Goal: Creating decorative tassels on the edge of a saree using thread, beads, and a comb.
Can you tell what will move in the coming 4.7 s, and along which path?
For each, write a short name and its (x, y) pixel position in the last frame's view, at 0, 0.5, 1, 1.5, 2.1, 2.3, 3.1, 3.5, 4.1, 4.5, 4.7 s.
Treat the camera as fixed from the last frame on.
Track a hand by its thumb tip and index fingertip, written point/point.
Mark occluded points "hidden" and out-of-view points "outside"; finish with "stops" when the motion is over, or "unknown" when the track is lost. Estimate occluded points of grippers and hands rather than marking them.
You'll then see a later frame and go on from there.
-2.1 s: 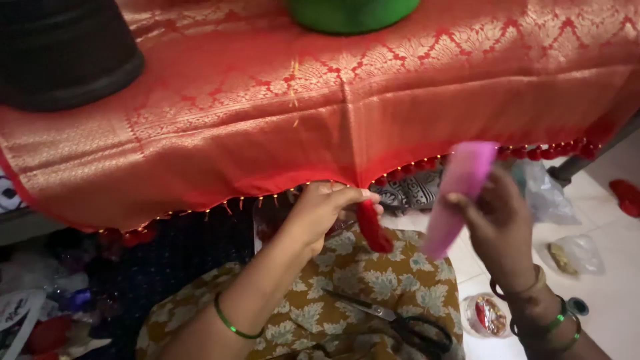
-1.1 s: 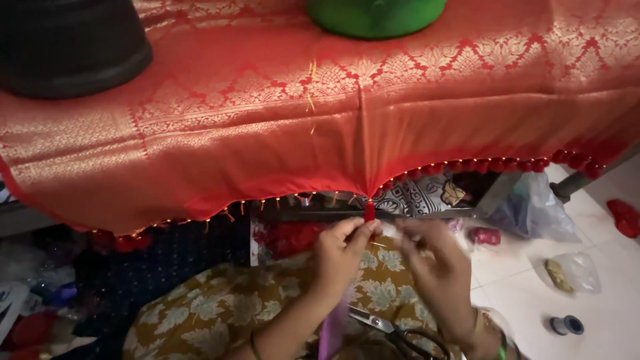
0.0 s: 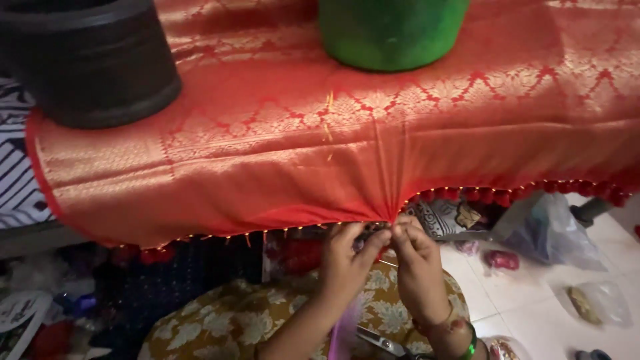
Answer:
bundle of red thread: (383, 246) (379, 248) (377, 263) (364, 246) hidden hidden hidden hidden hidden (358, 255) (344, 261)
thin gold thread piece: (328, 115) (328, 115) hidden hidden hidden hidden hidden (347, 274) (340, 268) hidden hidden
left hand: (388, 233)/(380, 224) (377, 218)/(385, 222) (384, 227)/(381, 227) (357, 214)/(368, 216) (369, 222)/(377, 220) (368, 221)/(379, 222) (372, 224)/(382, 224) (365, 215)/(374, 218) (371, 220)/(375, 223) (376, 234)/(380, 231) (361, 228)/(364, 226)
right hand: (394, 228)/(381, 237) (410, 208)/(405, 204) (365, 165)/(361, 167) (474, 295)/(471, 306) (379, 262)/(366, 236) (388, 271)/(371, 236) (378, 266)/(364, 239) (405, 287)/(396, 244) (431, 270)/(416, 236) (392, 221)/(380, 212) (344, 223)/(328, 212)

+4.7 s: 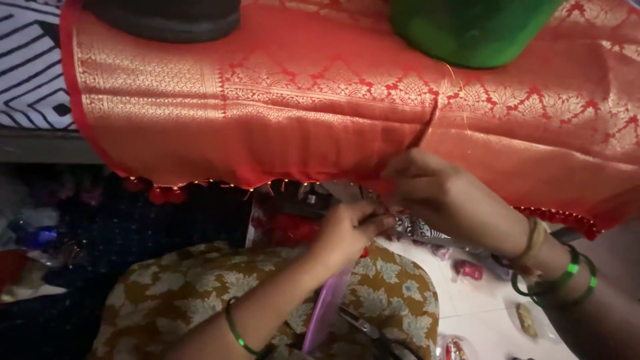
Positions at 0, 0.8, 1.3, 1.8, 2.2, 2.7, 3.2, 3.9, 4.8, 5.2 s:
bundle of red thread: (364, 250) (361, 238) hidden hidden hidden hidden (401, 227) hidden hidden hidden
left hand: (389, 221)/(390, 221) (382, 214)/(383, 213) (375, 222)/(373, 216) (374, 213)/(376, 210) (382, 221)/(383, 214) (384, 217)/(383, 213) (381, 204)/(383, 209) (397, 228)/(391, 225) (386, 223)/(386, 219) (396, 229)/(394, 225)
right hand: (398, 209)/(387, 194) (392, 222)/(392, 210) (373, 213)/(371, 196) (394, 221)/(394, 210) (399, 217)/(388, 206) (404, 212)/(401, 211) (404, 219)/(400, 221) (401, 218)/(400, 219) (409, 231)/(401, 212) (414, 228)/(412, 219)

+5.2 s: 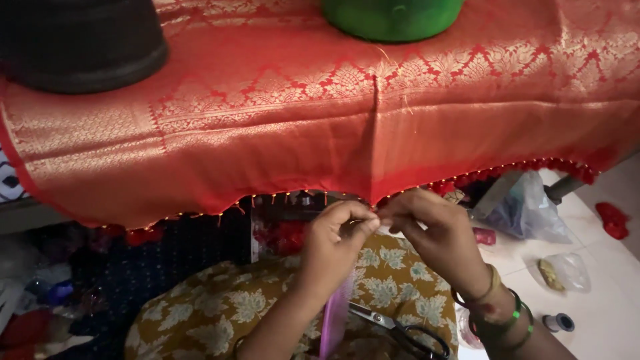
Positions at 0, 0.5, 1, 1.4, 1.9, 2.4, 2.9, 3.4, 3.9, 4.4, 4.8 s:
black-handled scissors: (391, 324) (391, 324) (391, 324) (391, 324) (391, 324) (391, 324) (391, 324) (391, 324) (388, 313) (437, 340) (442, 283)
bundle of red thread: hidden hidden (378, 219) (378, 219) (378, 219) (378, 219) (378, 219) (378, 219) (378, 219) (378, 219) (355, 218)
thin gold thread piece: hidden hidden (377, 216) (373, 209) (378, 212) (383, 216) (388, 220) (371, 209) (363, 205) (356, 200) (351, 197)
left hand: (375, 225)/(372, 221) (385, 238)/(383, 224) (367, 220)/(365, 216) (359, 207)/(354, 209) (376, 221)/(373, 218) (370, 219)/(363, 210) (380, 223)/(375, 221) (353, 213)/(350, 214) (354, 210)/(352, 210) (361, 194)/(353, 192) (344, 202)/(341, 203)
right hand: (391, 222)/(386, 212) (387, 224)/(384, 224) (396, 226)/(392, 218) (402, 221)/(388, 210) (394, 215)/(385, 200) (381, 217)/(373, 199) (401, 220)/(398, 217) (389, 223)/(395, 222) (407, 338)/(397, 318) outside/(437, 356) (470, 328)/(464, 322)

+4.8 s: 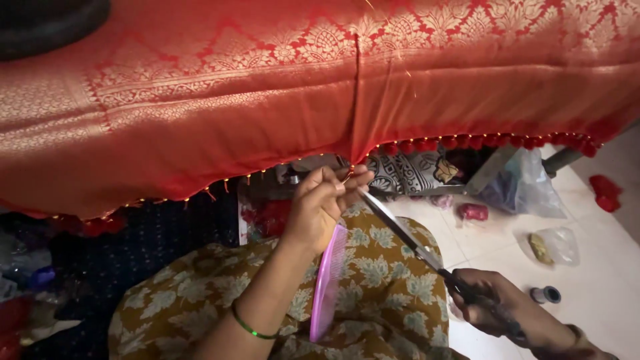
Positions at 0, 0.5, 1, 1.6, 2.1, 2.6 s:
black-handled scissors: (440, 268) (445, 265) (475, 236) (455, 228) (431, 207) (435, 290)
bundle of red thread: (349, 206) (325, 203) (343, 199) (350, 204) (350, 209) (317, 252)
left hand: (338, 185)/(335, 187) (326, 170)/(323, 166) (360, 166)/(364, 164) (354, 189)/(360, 188) (352, 191)/(353, 194) (320, 238)/(328, 240)
right hand: (469, 316)/(462, 307) (456, 302)/(465, 295) (487, 290)/(499, 270) (457, 277)/(461, 224) (441, 257)/(451, 218) (462, 314)/(461, 311)

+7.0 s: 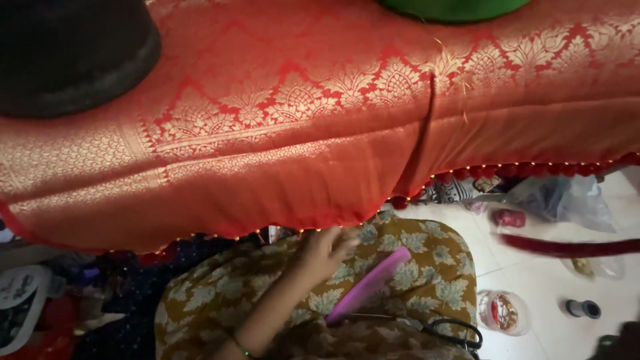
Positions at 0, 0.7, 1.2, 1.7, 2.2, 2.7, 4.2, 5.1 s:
bundle of red thread: (565, 248) (413, 266) (411, 261) (411, 250) (412, 251) (410, 252) hidden (494, 183)
left hand: (357, 241)/(352, 231) (379, 197)/(383, 193) (378, 210)/(381, 206) (385, 243)/(383, 235) (388, 246)/(387, 240) (390, 249)/(389, 243) (409, 231)/(419, 228) (402, 229)/(408, 237)
right hand: (624, 231)/(631, 219) (426, 263)/(423, 247) (431, 252)/(419, 230) (422, 237)/(406, 221) (420, 236)/(406, 223) (417, 241)/(406, 229) (435, 239)/(439, 236) (626, 125)/(639, 140)

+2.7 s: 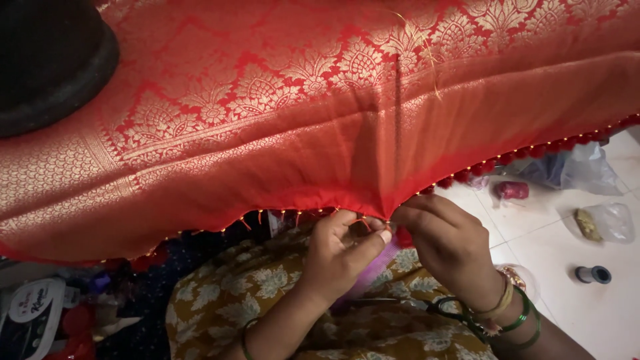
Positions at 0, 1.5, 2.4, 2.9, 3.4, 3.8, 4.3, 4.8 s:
pink plastic comb: (374, 268) (374, 268) (374, 268) (374, 268) (374, 268) (374, 268) (374, 268) (349, 280)
bundle of red thread: (404, 237) hidden (484, 158) (540, 140) (503, 231) (366, 246) (358, 207) (361, 217)
left hand: (384, 236)/(383, 229) (402, 216)/(413, 211) (394, 214)/(402, 222) (380, 211)/(392, 216) (379, 219)/(383, 214) (368, 199)/(381, 200) (344, 189)/(351, 192) (360, 170)/(371, 172)
right hand: (411, 225)/(398, 214) (427, 222)/(429, 218) (618, 84)/(633, 99) unknown

